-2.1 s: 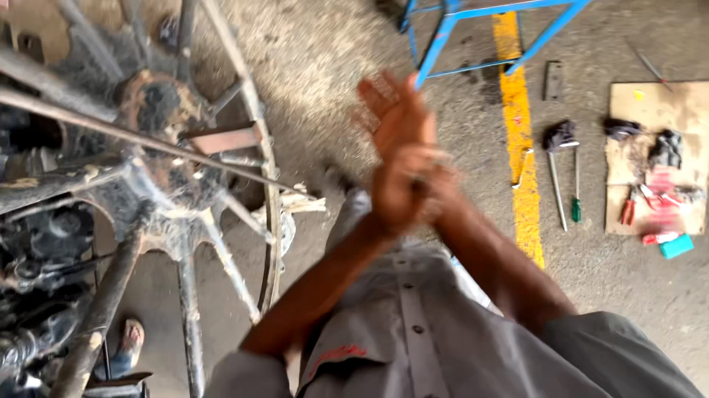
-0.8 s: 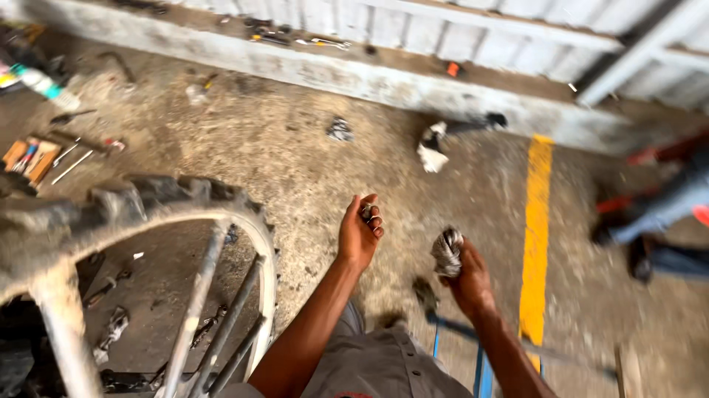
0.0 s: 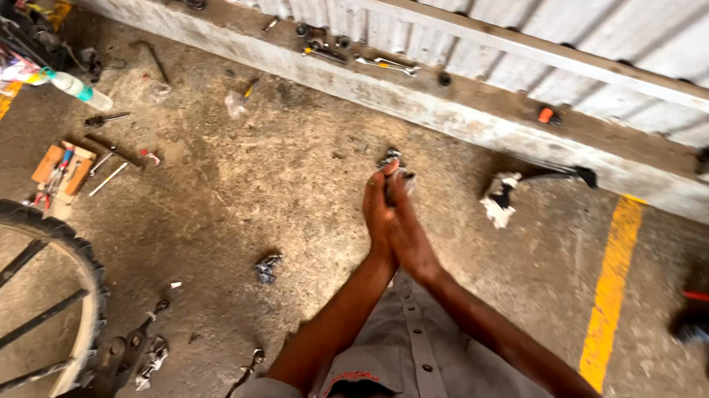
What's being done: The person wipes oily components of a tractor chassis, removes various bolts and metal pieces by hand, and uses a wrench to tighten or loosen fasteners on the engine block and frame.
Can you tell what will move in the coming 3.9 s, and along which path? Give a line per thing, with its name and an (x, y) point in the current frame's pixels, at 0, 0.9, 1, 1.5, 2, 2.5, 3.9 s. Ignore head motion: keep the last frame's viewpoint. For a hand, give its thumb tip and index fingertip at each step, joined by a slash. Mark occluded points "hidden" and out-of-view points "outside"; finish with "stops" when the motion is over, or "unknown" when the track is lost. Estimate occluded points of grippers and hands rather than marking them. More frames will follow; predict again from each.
crumpled grey oily rag: (399, 186) (284, 219) (280, 212) (266, 208) (311, 197) (318, 172) (325, 108)
silver ring wrench: (397, 64) (397, 64) (397, 64) (440, 109) (357, 196) (334, 169) (329, 105)
left hand: (374, 180)/(390, 173) (270, 190)/(283, 195) (272, 190)/(284, 196) (262, 183)/(274, 190) (303, 165)/(324, 172) (304, 147)/(324, 150) (320, 91)/(332, 95)
right hand: (391, 207)/(397, 173) (369, 132)/(369, 134) (377, 119)/(381, 119) (405, 98)/(406, 104) (366, 184)/(363, 182) (338, 167)/(335, 171) (386, 91)/(385, 87)

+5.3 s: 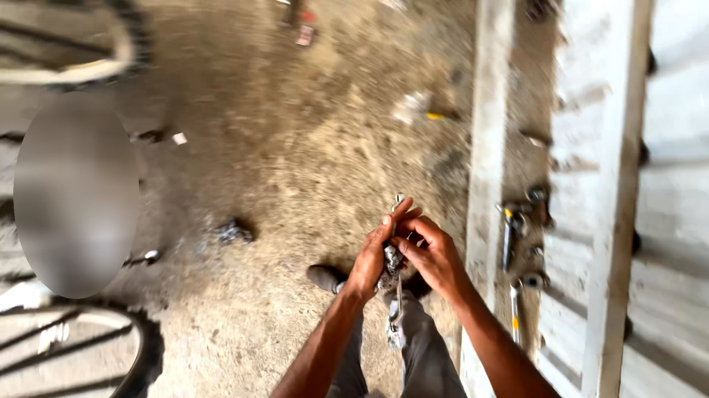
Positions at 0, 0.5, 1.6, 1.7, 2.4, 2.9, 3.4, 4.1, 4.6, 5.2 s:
crumpled grey oily rag: (391, 262) (155, 391) outside outside outside outside outside hidden hidden hidden
silver ring wrench: (398, 272) (170, 388) outside outside outside outside outside outside outside outside
short steel bolt: (412, 237) (181, 301) outside outside outside outside outside outside outside outside
left hand: (385, 215)/(408, 200) (88, 359)/(142, 298) outside outside outside outside outside outside outside outside
right hand: (399, 242)/(395, 234) (191, 306)/(177, 295) outside outside outside outside outside outside outside outside

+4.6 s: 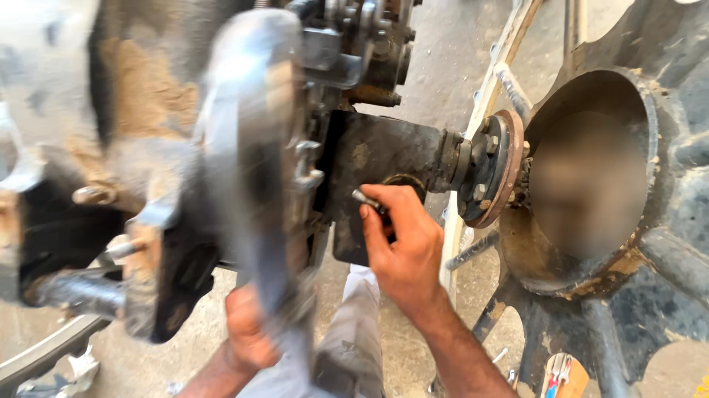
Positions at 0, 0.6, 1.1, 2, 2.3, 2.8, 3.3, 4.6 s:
silver ring wrench: (273, 307) (287, 348) outside outside outside outside outside outside
short steel bolt: (366, 199) (348, 232) (366, 235) (399, 243) (364, 212) (366, 292) outside hidden
left hand: (291, 309)/(303, 295) (299, 381)/(308, 372) outside outside outside outside outside outside
right hand: (367, 208)/(369, 190) (353, 238)/(348, 230) (346, 264)/(348, 258) (383, 240)/(389, 226) (341, 211)/(346, 193) (375, 311)/(379, 297) outside (339, 227)/(345, 228)

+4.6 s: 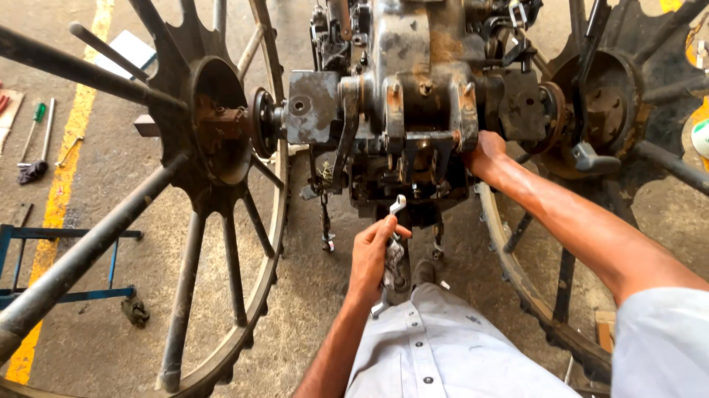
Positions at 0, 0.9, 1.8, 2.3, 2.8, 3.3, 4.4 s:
crumpled grey oily rag: (394, 263) (388, 266) (391, 263) (388, 262) (393, 269) (396, 255) (529, 223)
silver ring wrench: (389, 256) (384, 263) (388, 263) (382, 266) (389, 269) (393, 254) (522, 220)
left hand: (392, 221)/(407, 237) (385, 225)/(400, 241) (393, 225)/(406, 241) (390, 228)/(401, 244) (398, 229)/(409, 246) (399, 213)/(408, 234) (519, 189)/(528, 209)
right hand: (465, 146)/(465, 150) (471, 129)/(460, 125) (456, 151)/(462, 146) (463, 151)/(466, 152) (464, 150)/(466, 149) (499, 152)/(491, 143) (485, 110)/(479, 94)

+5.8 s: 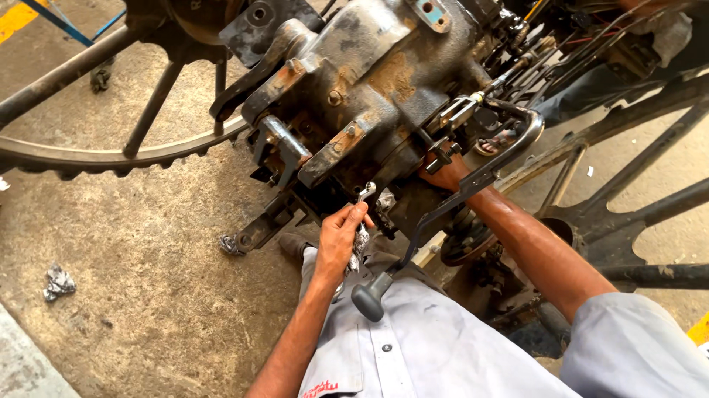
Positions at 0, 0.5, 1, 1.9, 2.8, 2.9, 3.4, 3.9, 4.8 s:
crumpled grey oily rag: (359, 245) (361, 247) (359, 248) (377, 209) (377, 212) (376, 213) (376, 215) stops
silver ring wrench: (356, 232) (356, 238) (355, 240) (370, 211) stops
left hand: (362, 205)/(369, 228) (362, 207)/(371, 230) (360, 209)/(369, 231) (381, 166)/(383, 190) (382, 169)/(382, 191) (382, 170)/(383, 192) (381, 169)/(382, 192) stops
right hand: (424, 165)/(432, 163) (423, 166)/(435, 165) (415, 153)/(417, 127) (420, 147)/(412, 134) (415, 143)/(416, 111) (417, 148)/(417, 113) (422, 146)/(423, 115) (417, 152)/(418, 115) (427, 142)/(429, 124)

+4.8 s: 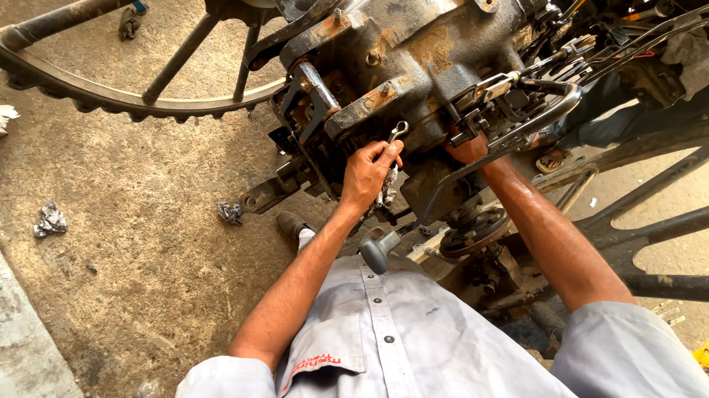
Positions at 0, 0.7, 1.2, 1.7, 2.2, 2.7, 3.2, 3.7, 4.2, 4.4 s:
crumpled grey oily rag: (388, 188) (363, 188) (345, 192) (344, 194) (345, 192) (345, 189) hidden hidden hidden hidden
silver ring wrench: (383, 180) (355, 175) (338, 166) (334, 168) (336, 167) (334, 163) (373, 147) (407, 128) (424, 120) (429, 120)
left hand: (399, 143)/(396, 169) (365, 152)/(369, 174) (344, 161)/(350, 177) (341, 162)/(349, 179) (341, 162)/(350, 178) (342, 156)/(347, 173) (387, 147)/(384, 153) (420, 130)/(413, 137) (433, 127)/(422, 135) (438, 128)/(426, 136)
right hand: (443, 138)/(447, 121) (418, 143)/(419, 116) (425, 138)/(426, 118) (415, 135)/(416, 117) (434, 137)/(438, 119) (433, 128)/(434, 120) (432, 138)/(436, 123) (428, 136)/(435, 121) (437, 143)/(441, 129) (439, 137)/(444, 125)

